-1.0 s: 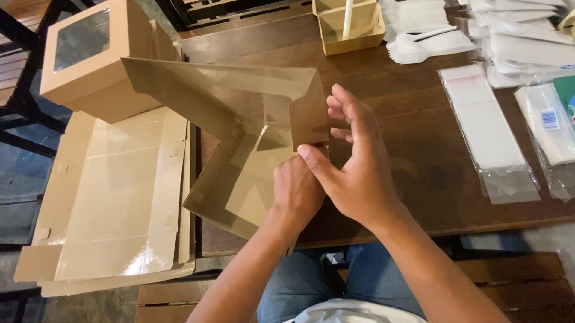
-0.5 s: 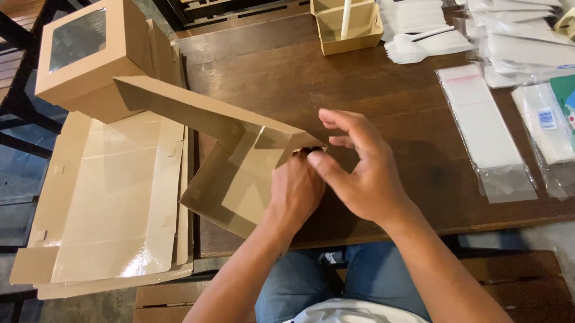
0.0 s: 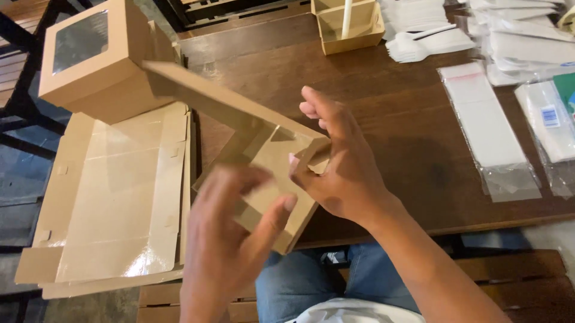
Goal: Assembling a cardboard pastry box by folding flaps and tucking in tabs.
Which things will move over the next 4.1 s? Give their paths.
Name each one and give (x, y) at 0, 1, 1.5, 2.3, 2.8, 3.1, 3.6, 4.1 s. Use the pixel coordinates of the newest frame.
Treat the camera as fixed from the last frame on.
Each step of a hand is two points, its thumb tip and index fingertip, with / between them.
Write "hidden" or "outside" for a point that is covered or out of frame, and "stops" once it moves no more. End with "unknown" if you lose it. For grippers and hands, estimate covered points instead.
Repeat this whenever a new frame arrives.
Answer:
brown cardboard pastry box with window lid: (256, 160) (257, 151) (253, 150) (256, 159) (261, 157) (263, 157) (269, 140) (272, 138)
left hand: (294, 193)/(264, 171) (296, 166)/(295, 167) (300, 170)/(305, 164) (326, 183)/(323, 176) (329, 170)/(326, 167) (326, 164)/(320, 169) (313, 154)/(309, 163) (319, 155)/(311, 164)
right hand: (295, 160)/(311, 92) (299, 177)/(335, 140) (315, 169)/(339, 136) (328, 168)/(343, 138) (349, 158)/(352, 133) (349, 155)/(355, 130) (347, 147)/(355, 110) (347, 141)/(353, 107)

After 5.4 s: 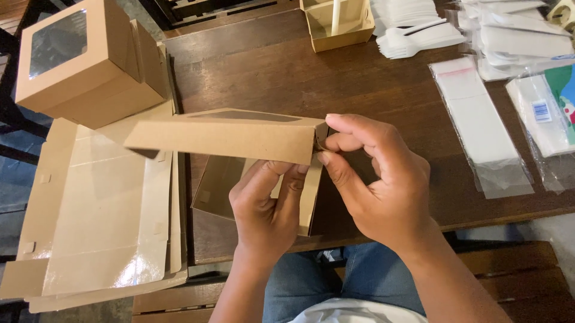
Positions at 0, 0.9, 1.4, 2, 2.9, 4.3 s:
brown cardboard pastry box with window lid: (249, 157) (241, 162) (239, 157) (236, 158) (238, 164) (241, 163)
left hand: (298, 166)/(303, 171) (300, 168)/(303, 169) (288, 170)/(294, 181) (288, 180)/(292, 167) (293, 183)/(301, 187) (300, 180)/(306, 177)
right hand: (325, 154)/(336, 118) (327, 165)/(339, 132) (325, 169)/(329, 146) (320, 182)/(315, 135) (322, 171)/(321, 166) (324, 177)/(320, 174)

